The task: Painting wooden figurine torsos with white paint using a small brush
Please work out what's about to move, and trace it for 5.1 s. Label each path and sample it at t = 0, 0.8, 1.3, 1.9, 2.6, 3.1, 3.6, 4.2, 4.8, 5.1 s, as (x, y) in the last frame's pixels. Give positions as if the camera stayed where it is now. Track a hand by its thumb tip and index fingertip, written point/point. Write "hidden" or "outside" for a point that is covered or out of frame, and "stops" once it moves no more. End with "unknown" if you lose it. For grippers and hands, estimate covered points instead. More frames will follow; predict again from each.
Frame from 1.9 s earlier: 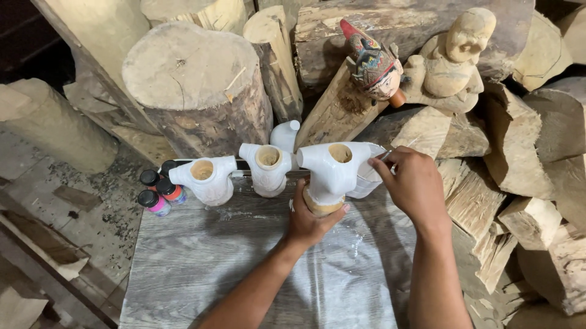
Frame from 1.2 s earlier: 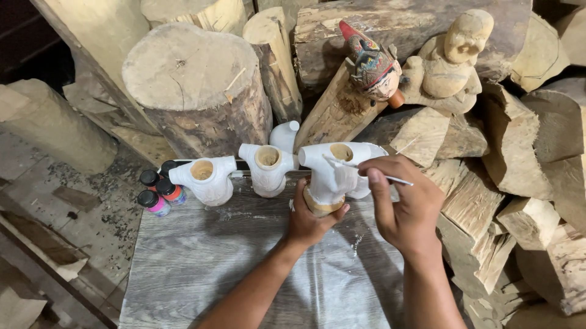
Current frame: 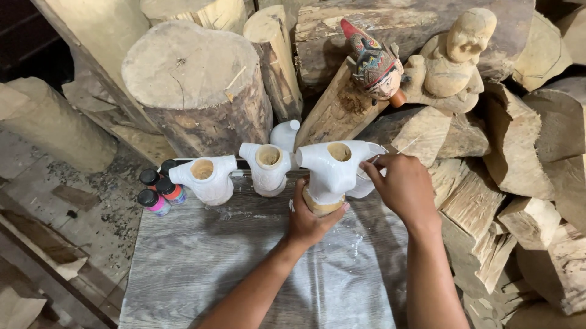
small thin paintbrush: (375, 164) (432, 144) (387, 172) (371, 178) (365, 175) (364, 177) (359, 176) (362, 168) (378, 172) (384, 170)
right hand: (366, 166)/(370, 173) (455, 135)/(435, 142) (384, 167)/(373, 175) (372, 176)/(362, 180) (361, 176)/(350, 171) (354, 171)/(341, 172) (351, 172)/(338, 172) (376, 165)/(355, 166) (385, 165)/(364, 172) (393, 163)/(369, 169)

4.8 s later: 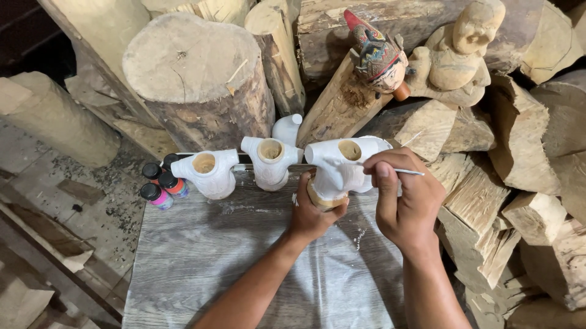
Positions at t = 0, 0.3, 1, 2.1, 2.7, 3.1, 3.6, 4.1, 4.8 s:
large white-painted wooden torso: (336, 170) (336, 170) (335, 171) (334, 169) (333, 167) (334, 169) (334, 170) (338, 179) (347, 188)
small thin paintbrush: (379, 167) (385, 165) (395, 155) (381, 161) (370, 174) (372, 177) (415, 142) (391, 151) (401, 199)
right hand: (386, 161)/(364, 167) (394, 158)/(370, 164) (408, 150)/(381, 157) (397, 160)/(373, 165) (369, 167)/(353, 174) (367, 169)/(352, 176) (421, 131)/(407, 144) (375, 146)/(384, 156) (417, 193)/(403, 208)

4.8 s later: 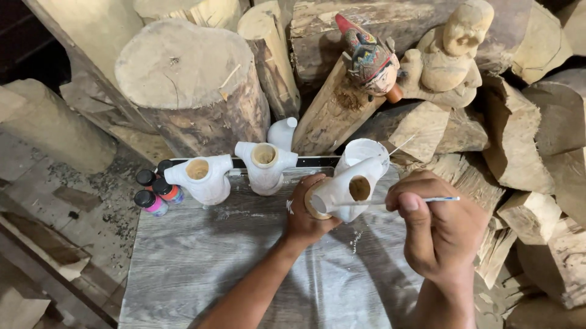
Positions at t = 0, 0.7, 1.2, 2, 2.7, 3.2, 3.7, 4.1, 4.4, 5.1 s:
large white-painted wooden torso: (343, 191) (335, 184) (326, 171) (321, 164) (317, 162) stops
small thin paintbrush: (394, 201) (375, 157) (371, 168) (353, 179) (354, 186) (349, 190) (353, 175) (363, 181) (368, 175) (374, 176)
left hand: (341, 216)/(322, 176) (346, 214)/(330, 184) (343, 209)/(321, 184) (339, 199)/(312, 177) (336, 196)/(307, 170) (336, 193)/(304, 167) (334, 197)/(304, 172) stops
right hand: (410, 196)/(396, 210) (395, 159)/(368, 156) (359, 158)/(359, 159) (346, 177)/(332, 173) (343, 181)/(329, 180) (339, 187)/(332, 188) (345, 175)/(336, 176) (350, 175)/(342, 179) (357, 168)/(343, 166) (359, 166)/(349, 172)

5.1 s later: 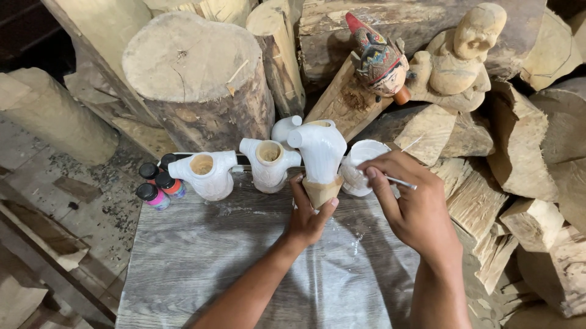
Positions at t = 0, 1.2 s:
small thin paintbrush: (382, 176) (378, 163)
right hand: (367, 166)/(356, 171) (370, 154)/(356, 153)

